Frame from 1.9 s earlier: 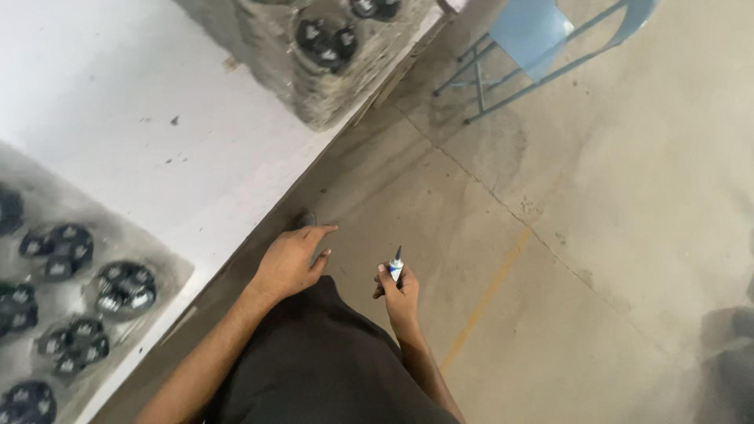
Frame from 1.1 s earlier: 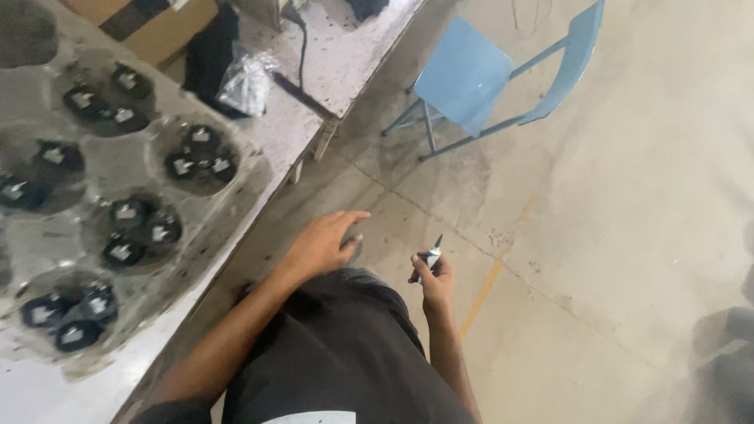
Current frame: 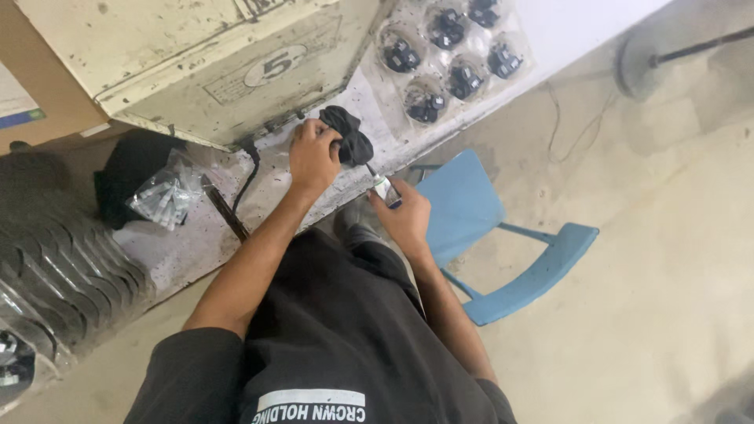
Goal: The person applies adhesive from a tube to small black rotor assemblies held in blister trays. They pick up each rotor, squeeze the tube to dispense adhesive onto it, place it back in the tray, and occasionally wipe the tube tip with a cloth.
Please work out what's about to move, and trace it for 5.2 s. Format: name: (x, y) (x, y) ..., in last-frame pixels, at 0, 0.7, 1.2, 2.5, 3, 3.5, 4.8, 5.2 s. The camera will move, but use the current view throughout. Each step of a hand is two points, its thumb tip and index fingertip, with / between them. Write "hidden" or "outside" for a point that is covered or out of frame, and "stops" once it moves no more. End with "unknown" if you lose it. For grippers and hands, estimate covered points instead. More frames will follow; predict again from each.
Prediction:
white adhesive tube with black nozzle: (385, 191) (382, 115) outside hidden outside (598, 19) hidden hidden
clear blister tray of black rotors: (454, 41) (454, 41) (408, 16) (434, 58) (434, 82) (451, 116) (156, 271) outside
left hand: (336, 145)/(338, 137) (365, 153)/(357, 133) (448, 126)/(445, 132) (418, 154)/(401, 150) (394, 167)/(376, 154) (382, 174)/(364, 153) outside outside
right hand: (371, 195)/(385, 183) (376, 125)/(391, 116) outside unknown

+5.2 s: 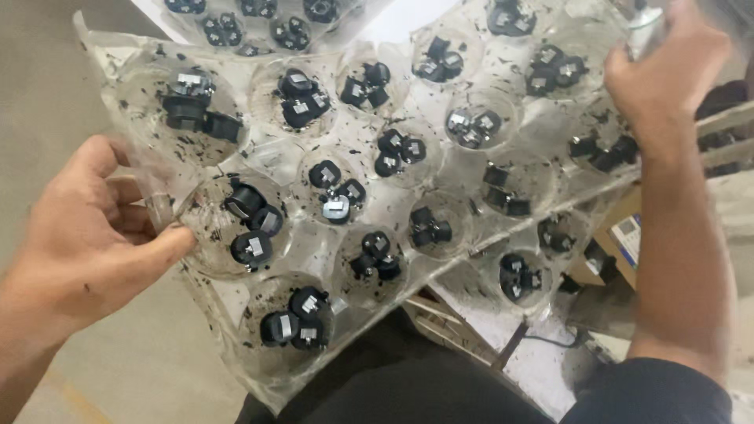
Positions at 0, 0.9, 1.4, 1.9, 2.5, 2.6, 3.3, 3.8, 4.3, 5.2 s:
white adhesive tube with black nozzle: (644, 32) (483, 32) (495, 41) (511, 54) outside outside outside (561, 414) (546, 372) (554, 381)
dark wiping cloth: (601, 396) (601, 396) (601, 396) (601, 396) (601, 396) (601, 396) (580, 397) (545, 378) (520, 336) (537, 336)
clear blister tray of black rotors: (398, 153) (401, 106) (403, 109) (399, 105) (367, 132) hidden hidden hidden hidden hidden
left hand: (196, 229)/(174, 166) (334, 193)/(312, 179) (323, 203)/(308, 192) (315, 190)/(295, 186) (363, 299)/(364, 288) (401, 331)/(406, 321) (583, 394)/(582, 391) (545, 373)/(544, 367) (516, 333)/(509, 326) (533, 343)/(533, 338)
right hand: (634, 53)/(662, 33) (483, 34)/(491, 21) unknown

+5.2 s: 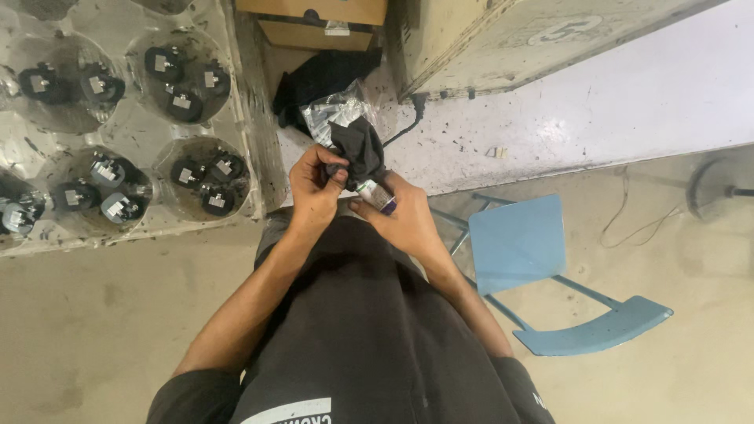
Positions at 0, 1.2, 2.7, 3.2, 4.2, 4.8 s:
white adhesive tube with black nozzle: (376, 196) (381, 215) (378, 215) (374, 213) stops
dark wiping cloth: (357, 150) (371, 166) (361, 155) (366, 149) (353, 158) (360, 163)
left hand: (347, 168)/(340, 166) (348, 196)/(348, 193) (346, 171)/(344, 167) (349, 166)/(349, 161) (340, 168)/(339, 166) (339, 172)/(338, 173)
right hand: (360, 205)/(372, 184) (391, 213)/(383, 195) (383, 225)/(377, 231) (375, 226)/(371, 227) (369, 222)/(363, 230) (382, 217)/(370, 233)

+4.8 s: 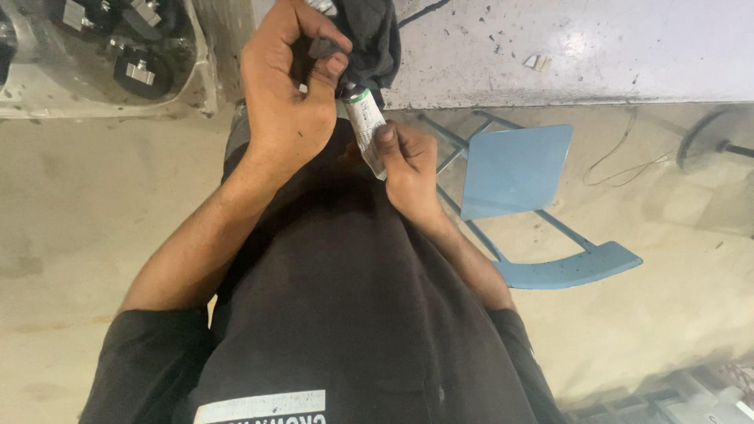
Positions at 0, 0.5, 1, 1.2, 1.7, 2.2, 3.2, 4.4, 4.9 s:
white adhesive tube with black nozzle: (368, 125) (361, 119) (359, 117) (361, 119) (359, 126) (354, 135) (370, 160) (355, 158) (358, 145)
dark wiping cloth: (369, 41) (363, 33) (366, 26) (367, 23) (354, 28) (352, 32) (388, 62) (375, 52) (359, 43)
left hand: (332, 51)/(332, 51) (324, 36)/(325, 37) (329, 38)/(330, 40) (327, 36)/(327, 33) (310, 36)/(307, 34) (307, 29)/(304, 30) (353, 75)/(342, 81) (342, 44)/(343, 43) (326, 44)/(324, 38)
right hand: (382, 128)/(362, 144) (358, 149)/(357, 140) (352, 140)/(350, 136) (369, 152)/(358, 133) (374, 175)/(369, 158) (364, 190)/(386, 170) (368, 175)/(408, 184) (360, 197)/(332, 194) (349, 207)/(366, 154)

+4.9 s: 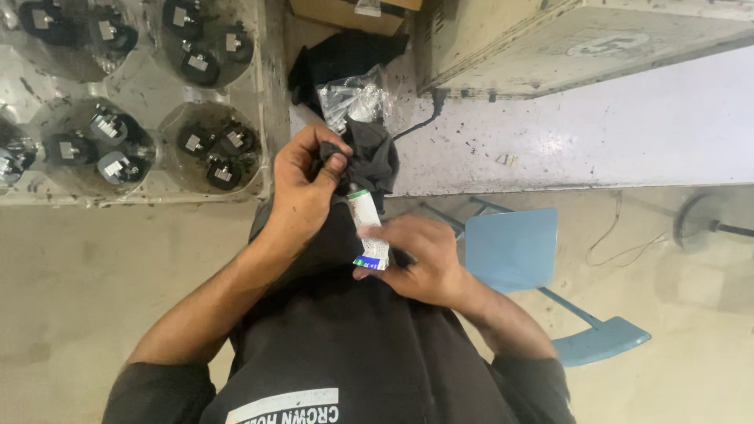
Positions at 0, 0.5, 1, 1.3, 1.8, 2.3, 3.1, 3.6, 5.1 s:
white adhesive tube with black nozzle: (368, 224) (390, 199) (410, 193) (409, 181) (438, 185) (458, 190) (426, 102) (322, 144) outside
dark wiping cloth: (368, 157) (374, 136) (387, 143) (393, 136) (402, 144) (443, 117) stops
left hand: (345, 158)/(344, 155) (358, 165)/(351, 161) (369, 166)/(367, 162) (379, 156)/(377, 153) (392, 132)/(382, 124) (416, 137)/(412, 115) outside outside outside
right hand: (361, 272)/(374, 229) (398, 216)/(395, 190) (411, 197)/(427, 186) (413, 190)/(414, 176) (451, 192)/(441, 177) (469, 200)/(464, 181) (440, 129)/(429, 100) (332, 171)/(319, 140) outside

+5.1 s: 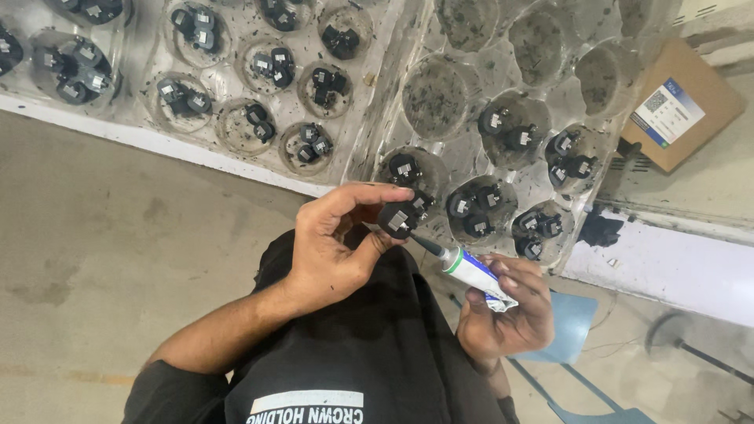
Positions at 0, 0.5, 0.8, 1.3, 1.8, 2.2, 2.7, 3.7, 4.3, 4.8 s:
white adhesive tube with black nozzle: (474, 273) (463, 274) (463, 274) (464, 277) (462, 276) (476, 277) (471, 274) (589, 312) (578, 316) (534, 260)
small black rotor assembly: (398, 219) (401, 218) (403, 217) (401, 216) (404, 218) (415, 236) (411, 235) (506, 131) (494, 128) (486, 126)
left hand: (397, 228)/(402, 195) (393, 231)/(406, 195) (400, 231)/(408, 194) (398, 232)/(405, 192) (406, 240)/(411, 195) (405, 252)/(420, 213) (399, 246)/(416, 214) (480, 150)/(499, 145) (480, 140)/(491, 147) (273, 69)/(272, 43)
right hand: (469, 284)/(503, 280) (461, 278)/(485, 285) (461, 278)/(486, 285) (465, 281)/(487, 290) (461, 281)/(488, 289) (476, 285)/(504, 289) (467, 282)/(494, 287) (593, 327)/(616, 336) (583, 333)/(600, 339) (545, 279)/(555, 252)

